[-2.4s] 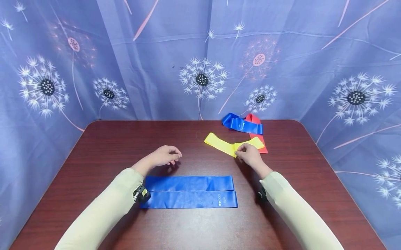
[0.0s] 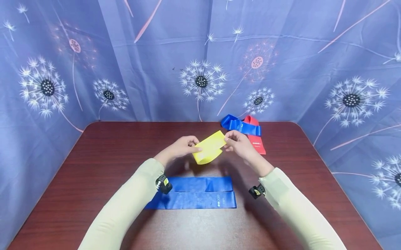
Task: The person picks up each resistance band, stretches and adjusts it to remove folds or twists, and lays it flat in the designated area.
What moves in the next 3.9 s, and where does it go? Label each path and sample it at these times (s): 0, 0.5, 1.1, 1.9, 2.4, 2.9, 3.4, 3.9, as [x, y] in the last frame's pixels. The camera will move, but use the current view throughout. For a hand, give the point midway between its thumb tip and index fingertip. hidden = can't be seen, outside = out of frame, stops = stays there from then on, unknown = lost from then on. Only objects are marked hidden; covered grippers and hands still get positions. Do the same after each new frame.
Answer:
yellow resistance band: [209, 149] [205, 151] [199, 147] [194, 158] [190, 167] stops
left hand: [203, 150] [187, 163] [177, 152] [162, 153] [159, 158] [159, 162] [156, 161] [155, 164]
right hand: [226, 139] [234, 136] [237, 139] [236, 153] [230, 164] stops

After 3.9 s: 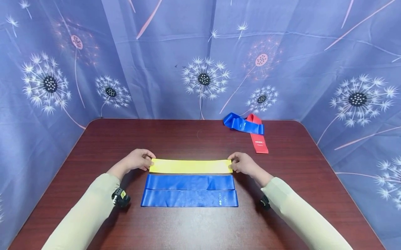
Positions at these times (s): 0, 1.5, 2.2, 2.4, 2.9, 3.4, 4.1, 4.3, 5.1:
left hand: [157, 162] [156, 166] [156, 166] [156, 166] [156, 164] [156, 152] [162, 140] stops
right hand: [231, 164] [230, 167] [230, 167] [230, 167] [230, 166] [234, 153] [263, 129] stops

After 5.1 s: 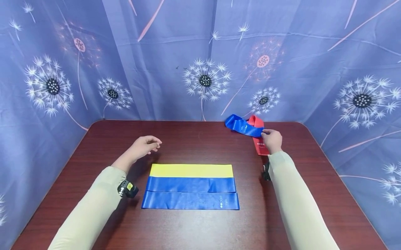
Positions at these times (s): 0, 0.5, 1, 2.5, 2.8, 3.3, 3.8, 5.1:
blue resistance band: [243, 127] [242, 128] [240, 128] [210, 142] [207, 137] [204, 142] [202, 153] [204, 154]
left hand: [161, 143] [162, 146] [167, 145] [206, 148] [196, 146] [190, 137] [183, 147] [199, 152]
right hand: [265, 132] [260, 135] [250, 130] [224, 127] [234, 124] [238, 131] [232, 147] [233, 150]

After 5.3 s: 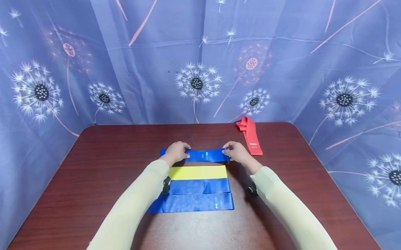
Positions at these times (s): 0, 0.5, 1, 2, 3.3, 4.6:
blue resistance band: [197, 156] [196, 153] [194, 152] [192, 146] [189, 156] [185, 160]
left hand: [192, 153] [188, 150] [189, 147] [163, 130] [157, 151] [150, 158]

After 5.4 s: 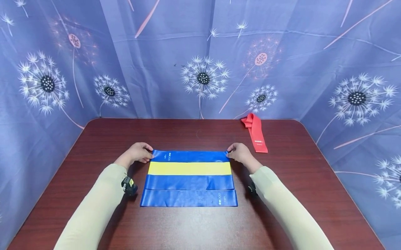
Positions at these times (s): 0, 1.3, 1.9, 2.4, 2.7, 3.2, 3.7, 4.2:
left hand: [155, 155] [152, 150] [161, 140] [177, 134] [186, 134] [192, 138] [190, 139] [189, 140]
right hand: [230, 154] [231, 152] [241, 140] [258, 132] [263, 138] [266, 145] [263, 145] [250, 139]

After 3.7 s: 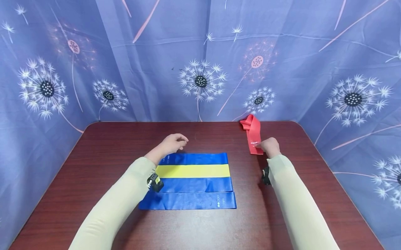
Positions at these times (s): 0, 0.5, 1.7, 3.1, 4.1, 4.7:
red resistance band: [253, 134] [249, 133] [224, 137] [216, 145] [203, 137] [199, 140]
left hand: [189, 142] [187, 143] [203, 142] [195, 140] [175, 131] [170, 130]
right hand: [261, 147] [248, 141] [219, 139] [229, 132] [235, 135] [232, 138]

